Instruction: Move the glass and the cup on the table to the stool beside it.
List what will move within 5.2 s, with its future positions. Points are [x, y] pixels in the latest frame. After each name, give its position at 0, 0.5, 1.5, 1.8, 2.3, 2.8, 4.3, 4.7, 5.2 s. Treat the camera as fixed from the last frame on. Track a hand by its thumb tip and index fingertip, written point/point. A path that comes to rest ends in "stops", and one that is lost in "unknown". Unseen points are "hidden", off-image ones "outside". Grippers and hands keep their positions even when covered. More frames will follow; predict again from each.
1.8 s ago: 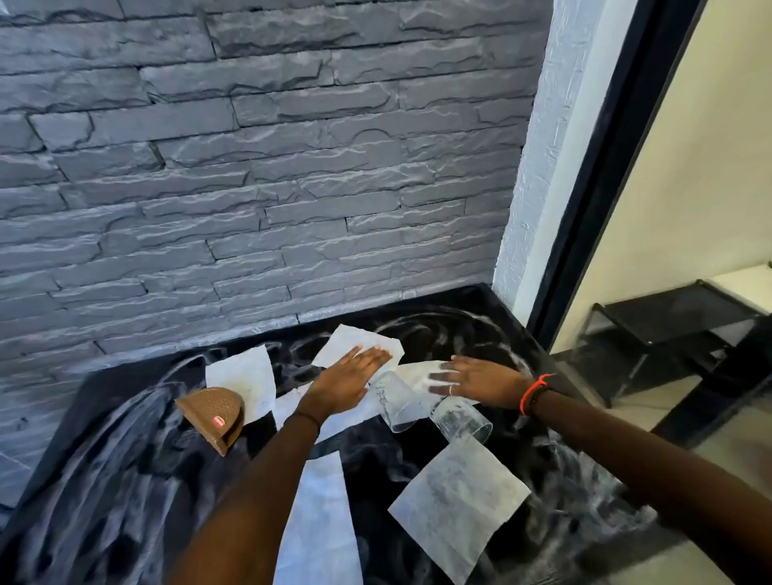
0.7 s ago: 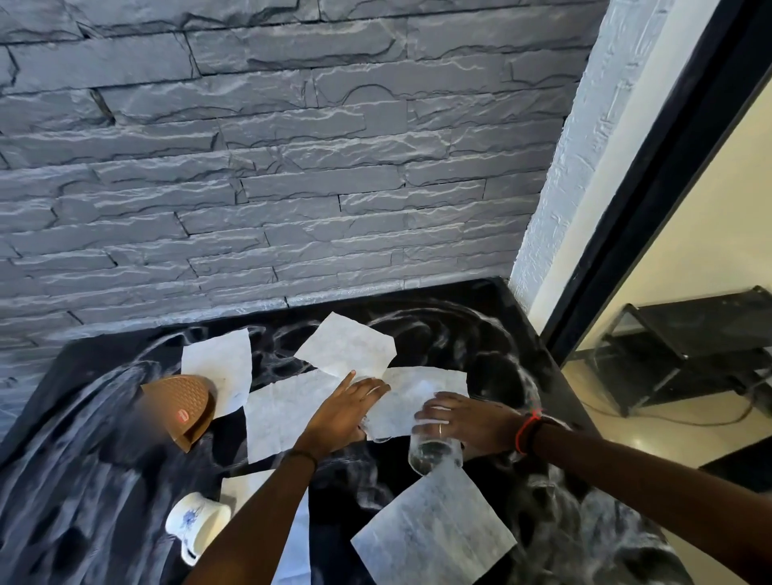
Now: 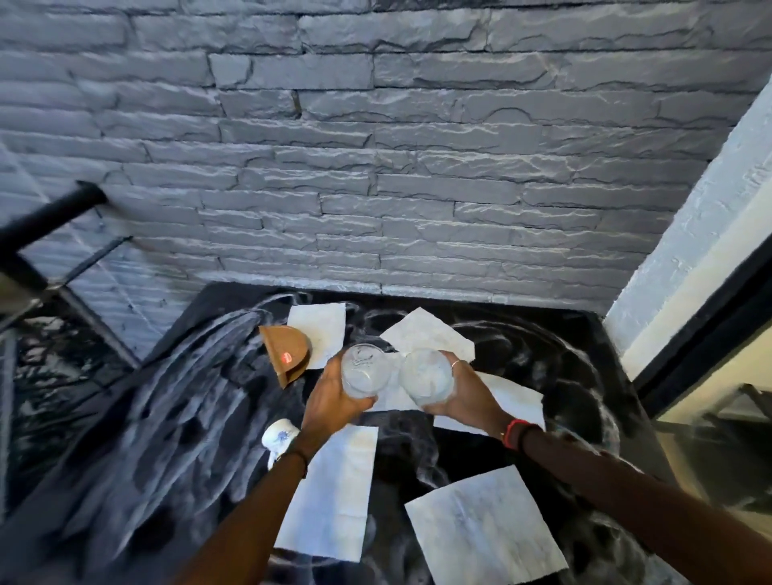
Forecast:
clear drinking glass: [364, 370] [130, 514] outside outside outside outside outside stops
clear drinking glass: [427, 376] [236, 451] outside outside outside outside outside stops
left hand: [379, 397]/[354, 350] [188, 520]/[136, 481] outside outside outside outside outside outside [233, 487]/[241, 466]
right hand: [416, 409]/[429, 355] [235, 494]/[242, 418] outside outside outside outside outside [212, 572]/[206, 557] [330, 430]/[295, 414]

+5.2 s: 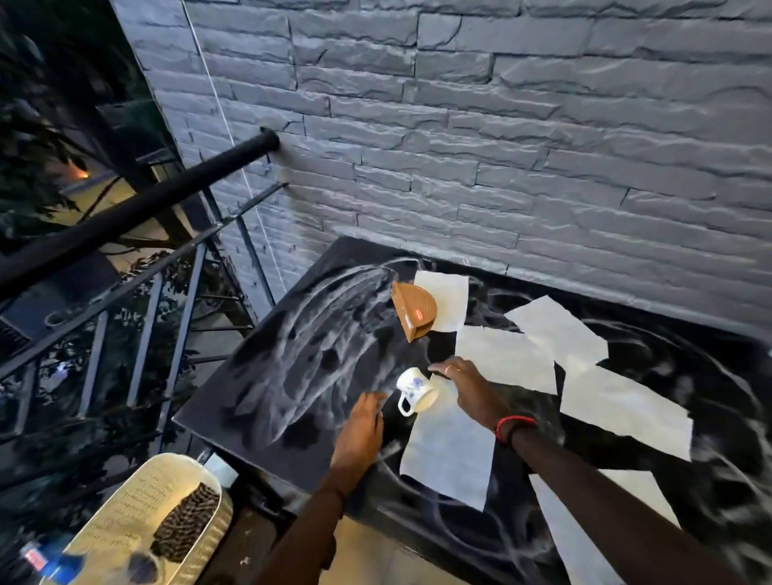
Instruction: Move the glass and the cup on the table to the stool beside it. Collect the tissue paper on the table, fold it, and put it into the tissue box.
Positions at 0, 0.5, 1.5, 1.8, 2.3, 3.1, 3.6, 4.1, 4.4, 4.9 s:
white cup with blue pattern: [417, 391] [416, 396] [271, 489] [230, 568] [233, 580] [232, 574] outside hidden hidden hidden
left hand: [379, 413]/[385, 398] [382, 385]/[383, 374] [217, 542]/[215, 522] outside outside outside [175, 543]/[177, 525] [280, 434]/[280, 422] [346, 379]/[343, 373] [391, 327]/[399, 330]
right hand: [467, 387]/[435, 365] [433, 383]/[409, 391] [261, 527]/[263, 475] outside/[223, 550] outside/[228, 558] outside/[232, 541] [212, 566]/[204, 546] [362, 425]/[360, 416] [432, 371]/[431, 364] [446, 332]/[443, 327]

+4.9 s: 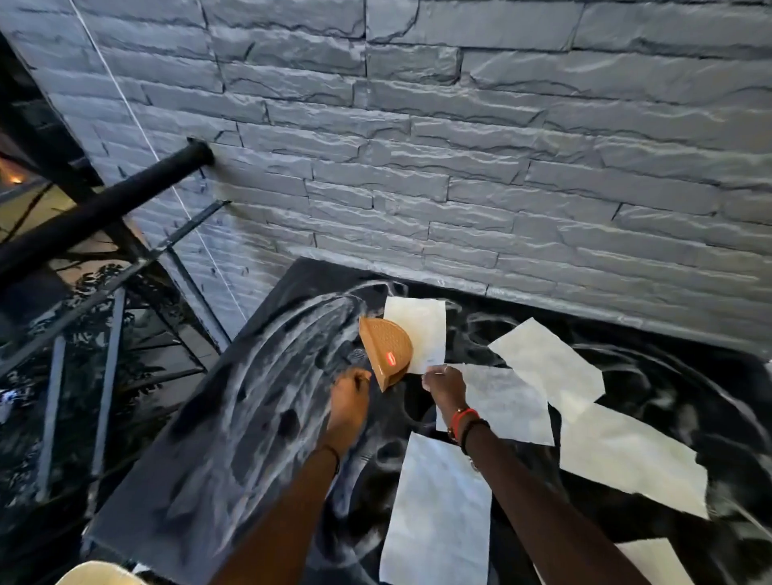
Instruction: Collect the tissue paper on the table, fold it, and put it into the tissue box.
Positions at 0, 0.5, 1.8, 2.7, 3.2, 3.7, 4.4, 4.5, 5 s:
brown tissue holder: [386, 350] [385, 347] [355, 377] [361, 398] stops
white tissue sheet: [654, 562] [654, 562] [654, 562] [654, 562] [654, 562] outside [513, 531] [508, 537] [438, 523]
left hand: [360, 383]/[369, 384] [382, 360]/[382, 368] [321, 416]/[323, 428] [482, 468]/[478, 486] [598, 526]/[596, 532] [651, 581]/[631, 514] [510, 485]/[498, 476] [487, 492]/[477, 481] [425, 461]/[424, 459]
right hand: [425, 378]/[421, 375] [410, 361]/[408, 361] [331, 388]/[348, 397] [660, 559]/[657, 554] [673, 569]/[681, 569] [656, 558]/[667, 557] [569, 544]/[550, 512] [554, 541]/[537, 507] [485, 483]/[486, 470]

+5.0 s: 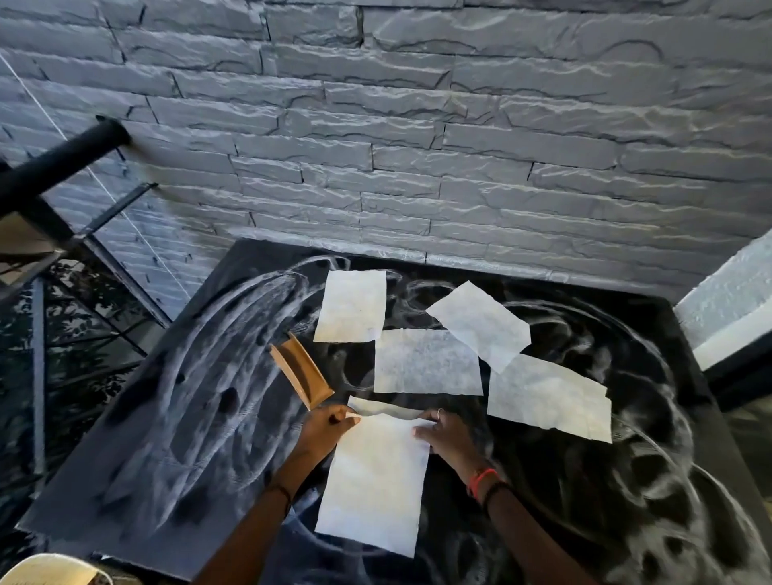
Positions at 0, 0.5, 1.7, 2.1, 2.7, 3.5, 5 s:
white tissue sheet: [376, 476] [376, 472] [385, 460] [385, 460] [385, 460] hidden hidden
white tissue sheet: [352, 305] [352, 305] [354, 303] [365, 293] [386, 327] [369, 465] [376, 481]
left hand: [358, 421]/[357, 419] [347, 415]/[337, 408] [365, 335]/[354, 323] [352, 303]/[348, 296] [364, 316]/[363, 319] [358, 413]/[352, 410] [409, 363]/[409, 361]
right hand: [414, 435]/[416, 423] [411, 427]/[420, 410] [373, 331]/[375, 332] [366, 277]/[373, 279] [414, 298]/[425, 307] [408, 427]/[414, 402] [469, 372]/[471, 376]

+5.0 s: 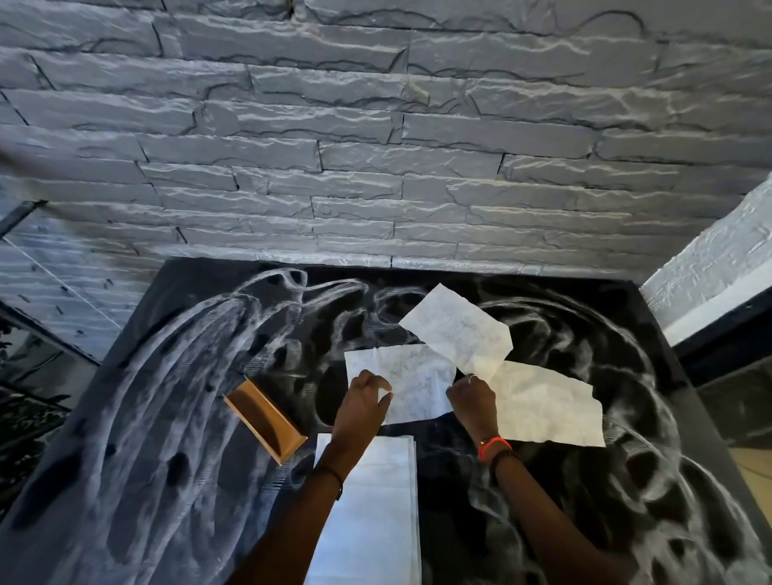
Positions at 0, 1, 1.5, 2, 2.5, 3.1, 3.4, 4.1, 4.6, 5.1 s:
white tissue sheet: [404, 381] [395, 423] [367, 500] [369, 495] [369, 497] [357, 505] stops
white tissue sheet: [458, 329] [458, 329] [458, 329] [458, 329] [458, 329] [458, 329] [458, 329] [462, 321] [470, 328] [409, 438]
left hand: [390, 392]/[389, 389] [385, 412]/[386, 426] [347, 499]/[334, 522] [334, 488]/[312, 467] [375, 426]/[363, 411] [381, 408]/[349, 386] [418, 364]/[417, 367] [486, 366]/[458, 324] [448, 334]/[449, 313] [400, 417]/[394, 418]
right hand: [455, 391]/[456, 395] [426, 387]/[429, 384] [380, 442]/[376, 439] [360, 442]/[365, 432] [387, 415]/[380, 418] [450, 374]/[442, 378] [515, 345]/[511, 350] [490, 329]/[498, 324] [489, 318]/[488, 291] [447, 419]/[449, 413]

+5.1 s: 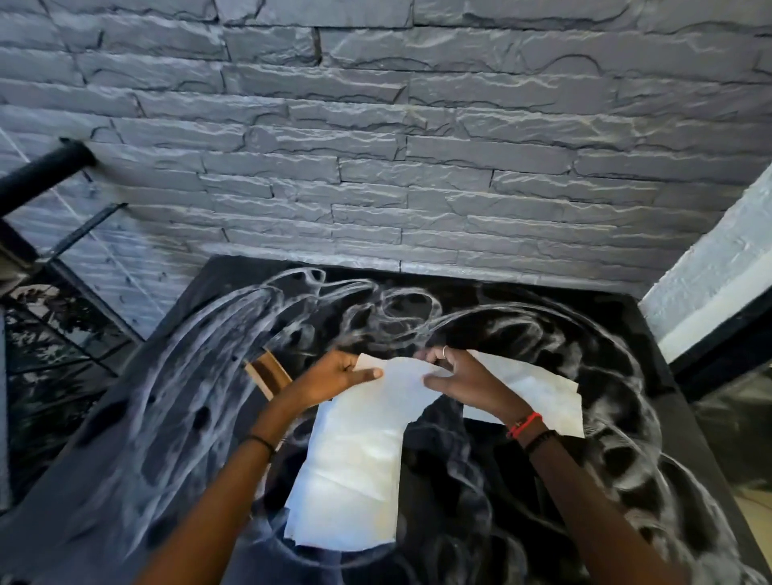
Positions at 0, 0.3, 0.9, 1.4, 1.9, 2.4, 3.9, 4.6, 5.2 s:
white tissue sheet: [388, 392] [368, 433] [350, 452] [350, 452] [350, 452] [350, 452] hidden hidden hidden
white tissue sheet: [533, 393] [533, 393] [533, 393] [533, 393] [533, 393] [521, 386] [360, 444] [346, 463] [343, 481]
left hand: [382, 374]/[379, 379] [344, 415]/[345, 419] [333, 414]/[323, 426] [349, 383]/[348, 358] [456, 390]/[453, 400] [494, 403]/[490, 401] [348, 409]/[327, 376] [326, 426]/[321, 380] [313, 434]/[310, 408]
right hand: [423, 380]/[424, 375] [389, 408]/[394, 405] [378, 416]/[381, 412] [383, 403]/[391, 395] [525, 425]/[526, 410] [532, 414]/[530, 412] [388, 455]/[398, 440] [366, 478]/[373, 441] [382, 457]/[380, 453]

